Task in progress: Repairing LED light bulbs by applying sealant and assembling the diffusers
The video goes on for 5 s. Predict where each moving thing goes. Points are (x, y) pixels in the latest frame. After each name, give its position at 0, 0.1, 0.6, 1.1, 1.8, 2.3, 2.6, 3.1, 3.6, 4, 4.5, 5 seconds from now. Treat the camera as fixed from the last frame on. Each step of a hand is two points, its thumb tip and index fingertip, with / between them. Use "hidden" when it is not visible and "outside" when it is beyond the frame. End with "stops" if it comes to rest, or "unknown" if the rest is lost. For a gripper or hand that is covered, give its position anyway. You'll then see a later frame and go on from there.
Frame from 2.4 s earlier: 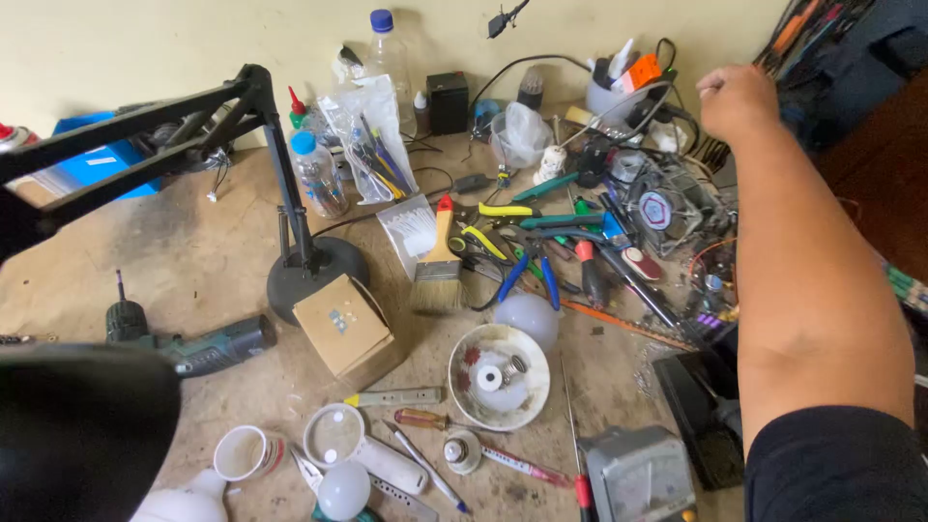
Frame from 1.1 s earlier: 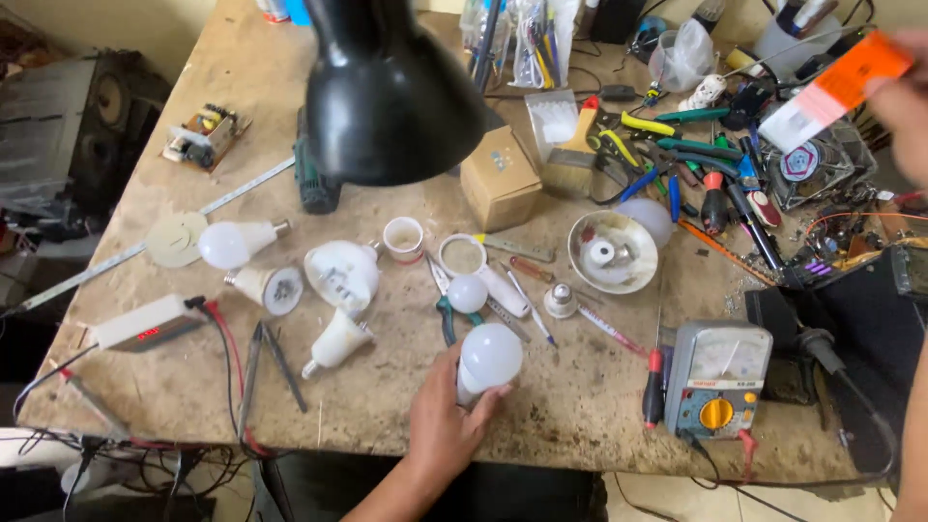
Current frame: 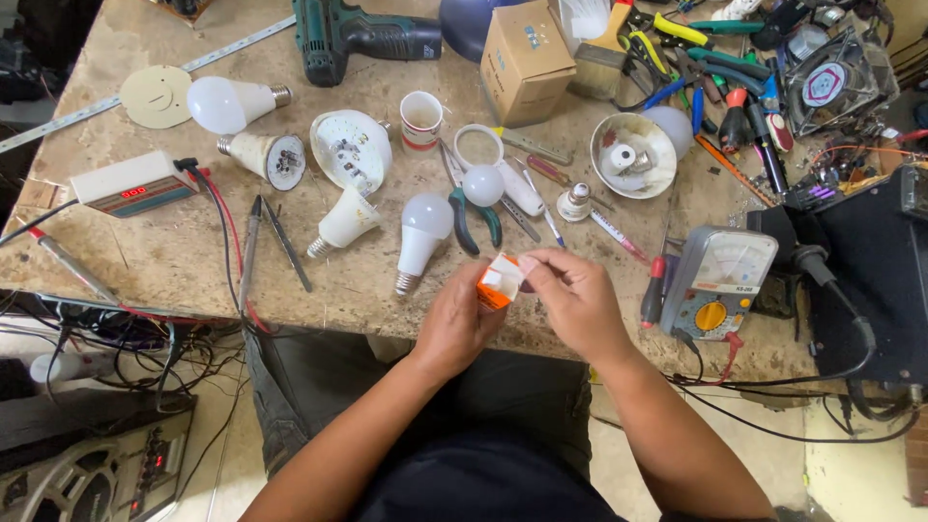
orange and white glue box: (499, 283) (501, 297) (490, 293) (497, 300) (504, 313) (496, 299) (499, 310) (489, 311) (498, 314) (497, 310) (518, 237) (491, 39)
small white glue bottle: hidden hidden hidden hidden hidden hidden hidden hidden hidden hidden (630, 272) (622, 289)
small white bottle cap: hidden hidden hidden hidden hidden hidden hidden hidden hidden hidden (707, 274) (673, 289)
left hand: (505, 307)/(494, 263) (505, 313)/(496, 263) (504, 312)/(494, 265) (500, 320)/(499, 273) (498, 320)/(497, 285) (500, 320)/(505, 298) (500, 325)/(491, 280) (507, 329)/(486, 282) (511, 333)/(498, 289) (508, 334)/(488, 274) (531, 266)/(498, 213) (515, 73)/(481, 31)
right hand: (523, 261)/(511, 260) (529, 261)/(518, 243) (501, 301)/(492, 292) (507, 304)/(502, 296) (497, 276)/(492, 270) (498, 275)/(494, 264) (502, 317)/(495, 273) (499, 327)/(497, 314) (499, 315)/(497, 317) (491, 307)/(494, 304) (705, 287)/(704, 273) (672, 302)/(665, 285)

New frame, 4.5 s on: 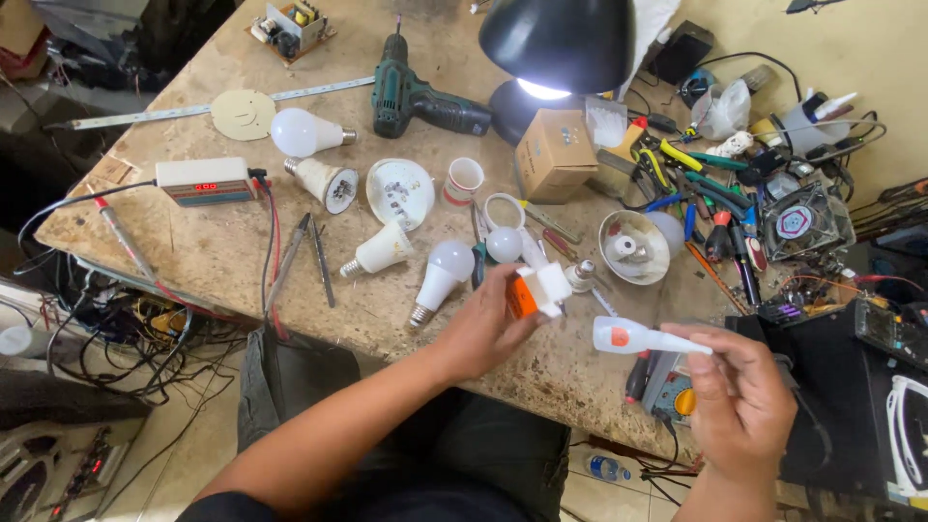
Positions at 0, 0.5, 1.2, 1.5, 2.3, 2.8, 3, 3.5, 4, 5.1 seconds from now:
orange and white glue box: (534, 293) (530, 131) (524, 146) (514, 159) stops
small white glue bottle: (632, 336) (620, 353) (585, 349) (550, 342) (504, 347) (516, 347) (520, 334) (504, 317) (498, 318) (491, 288)
small white bottle cap: (696, 348) (663, 361) (623, 348) (577, 339) (556, 319) (553, 324) (553, 324) (553, 324) (553, 324) hidden
left hand: (543, 319)/(520, 269) (551, 160)/(530, 123) (534, 179)/(519, 117) (549, 350)/(556, 335) (516, 356)/(518, 339) (523, 352)/(509, 334) (499, 335)/(471, 302) (426, 289)/(407, 268) (426, 288)/(407, 267) (435, 298)/(419, 280)
right hand: (695, 358)/(694, 347) (662, 372)/(657, 357) (622, 360)/(615, 345) (576, 343)/(570, 336) (547, 321)/(552, 313) (508, 366)/(515, 342) (515, 347)/(519, 334) (500, 324)/(507, 313) (496, 321)/(502, 311) (486, 293)/(491, 282)

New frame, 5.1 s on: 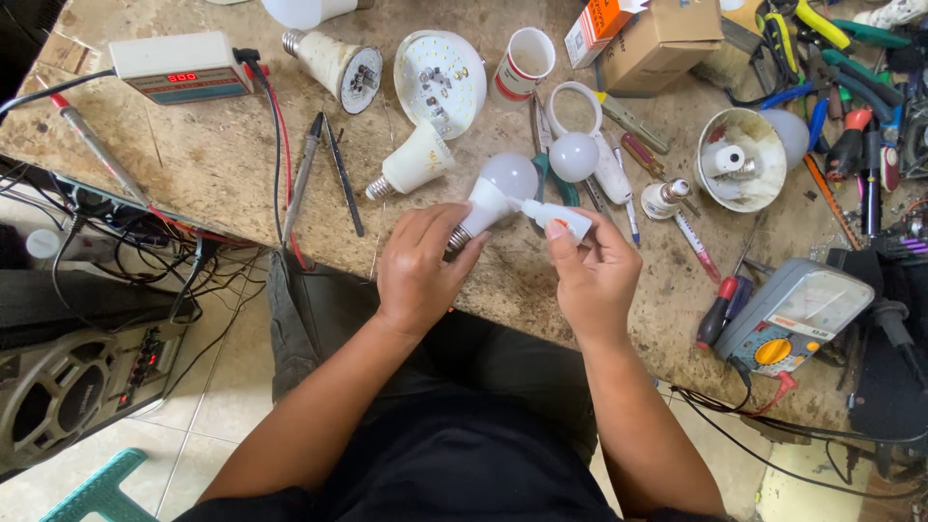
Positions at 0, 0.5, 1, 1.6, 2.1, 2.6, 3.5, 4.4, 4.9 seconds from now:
left hand: (488, 232)/(469, 209) (485, 230)/(466, 209) (483, 230)/(465, 209) (483, 227)/(462, 207) (484, 226)/(461, 203) (485, 229)/(459, 204) (482, 224)/(459, 201) (478, 219)/(461, 200) (474, 216)/(461, 199)

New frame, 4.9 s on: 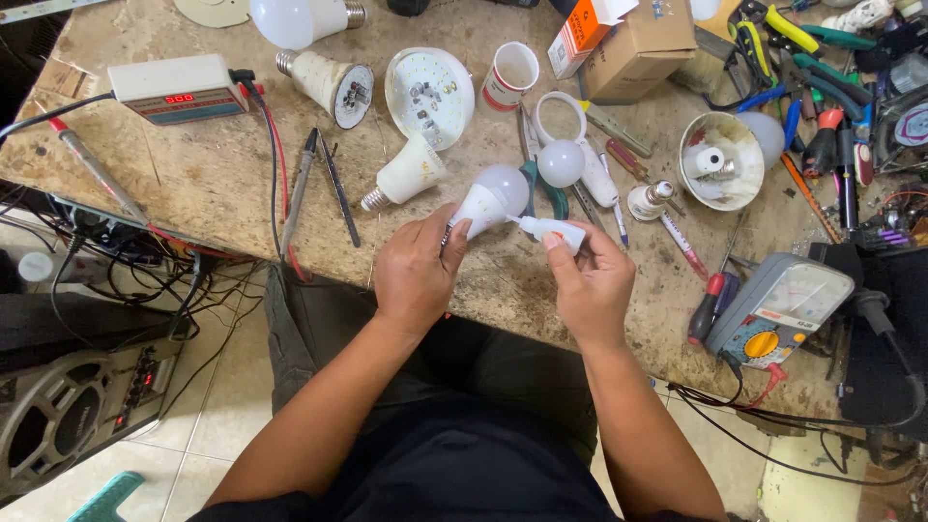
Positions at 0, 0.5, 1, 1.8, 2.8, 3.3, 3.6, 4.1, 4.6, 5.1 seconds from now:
small white glue bottle: (554, 232) (555, 232) (674, 279) (567, 287) (572, 287) (567, 287) (568, 287) (574, 278) (570, 287) (577, 318)
small white bottle cap: hidden hidden (612, 263) (612, 263) (593, 287) (588, 285) (590, 286) (589, 269) (588, 279) (607, 267)
white LED bulb with diffuser: (489, 202) (488, 201) (492, 181) (485, 174) stops
left hand: (467, 224)/(453, 207) (467, 223)/(454, 206) (470, 198)/(447, 199) (524, 272)/(510, 249) (565, 296)/(566, 276) (565, 293)/(563, 275) (567, 295)/(567, 277) (566, 290)/(562, 274) (562, 294)/(564, 277) (578, 315)/(592, 311)
right hand: (552, 238)/(554, 227) (552, 240)/(553, 227) (661, 288)/(674, 272) (579, 305)/(597, 283) (594, 288)/(590, 272) (587, 285)/(586, 273) (589, 281)/(593, 273) (592, 270)/(580, 251) (586, 277)/(582, 266) (617, 272)/(588, 279)

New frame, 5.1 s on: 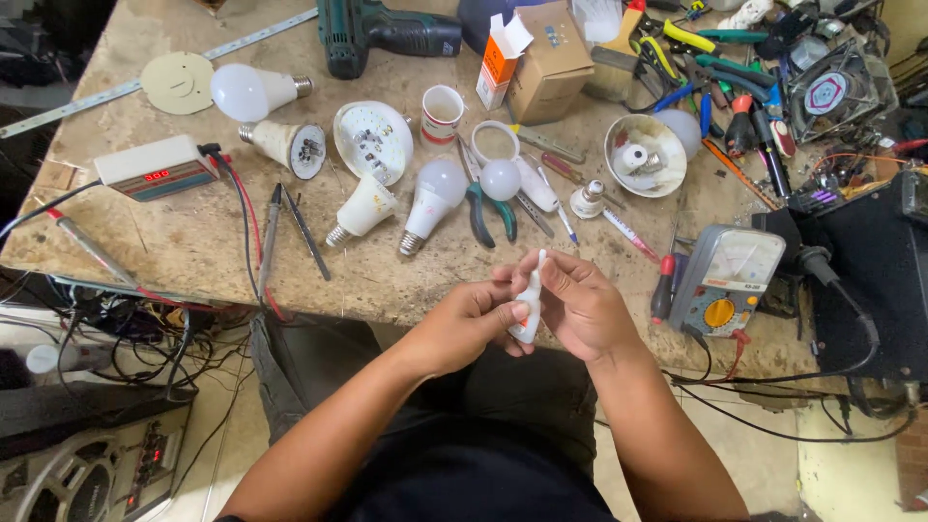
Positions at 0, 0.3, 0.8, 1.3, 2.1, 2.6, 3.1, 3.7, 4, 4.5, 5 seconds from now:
orange and white glue box: (497, 65) (497, 65) (497, 65) (514, 52) (586, 217) (567, 259) (568, 264) (566, 256) (566, 254) (579, 236) (603, 81)
small white glue bottle: (526, 310) (538, 308) (555, 257) (573, 255) (621, 204) hidden hidden hidden hidden hidden hidden
small white bottle cap: (541, 260) (554, 258) (579, 243) (589, 245) hidden hidden hidden hidden hidden hidden hidden
left hand: (528, 308)/(543, 304) (543, 299)/(545, 289) (557, 272)/(550, 250) (518, 85)/(507, 10) (581, 240)/(581, 166) (575, 276)/(570, 226) (573, 276)/(571, 246) (564, 273)/(569, 245) (553, 267)/(563, 252) (543, 295)/(525, 248) (536, 290)/(529, 268)
right hand: (541, 259)/(519, 270) (550, 257)/(528, 264) (568, 245)/(559, 234) (579, 256)/(577, 240) (610, 210)/(635, 191) (590, 265)/(610, 221) (587, 262)/(598, 250) (576, 267)/(578, 257) (571, 269)/(572, 259) (593, 249)/(608, 231) (606, 89)/(626, 60)

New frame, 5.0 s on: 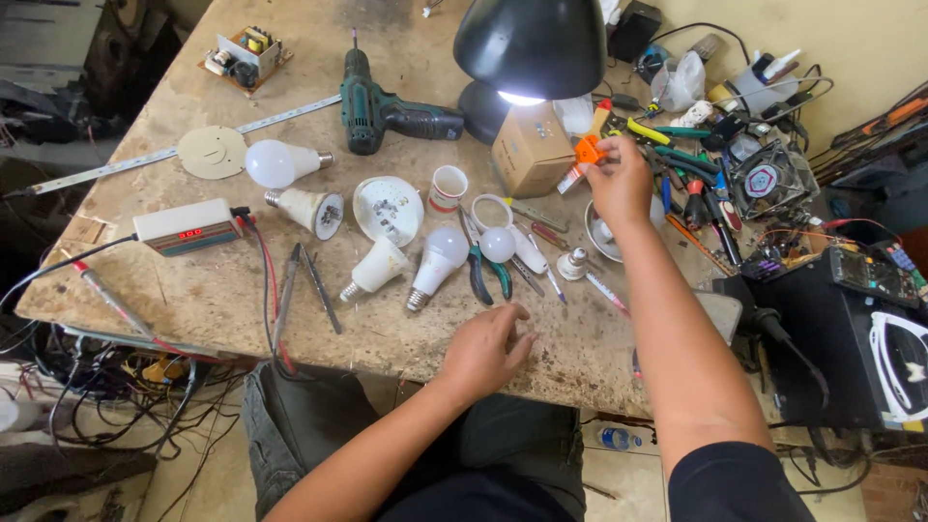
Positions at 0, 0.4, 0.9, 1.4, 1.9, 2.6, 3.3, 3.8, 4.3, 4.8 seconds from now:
white LED bulb with diffuser: (439, 261) (439, 261) (442, 254) (448, 256) (453, 262) (444, 266) (458, 275) (463, 271) (441, 262) (453, 259)
small white diffuser dome: (497, 244) (497, 244) (497, 244) (497, 244) (497, 244) (497, 244) (497, 244) (499, 242) (500, 241) (520, 217)
left hand: (531, 339)/(525, 318) (527, 336)/(521, 325) (439, 301)/(425, 280) (449, 290)/(423, 274) (449, 295)/(422, 281) (421, 293)/(408, 283) (424, 297)/(416, 287) (459, 304)/(434, 283) (446, 296)/(420, 284) (454, 294)/(424, 284)
right hand: (584, 169)/(600, 147) (583, 173)/(611, 142) (537, 207)/(539, 201) (536, 215)/(539, 210) (531, 222)/(533, 217) (527, 228)/(528, 219) (496, 290)/(489, 242) (508, 266)/(507, 233) (496, 253)/(509, 219) (516, 234)/(533, 197)

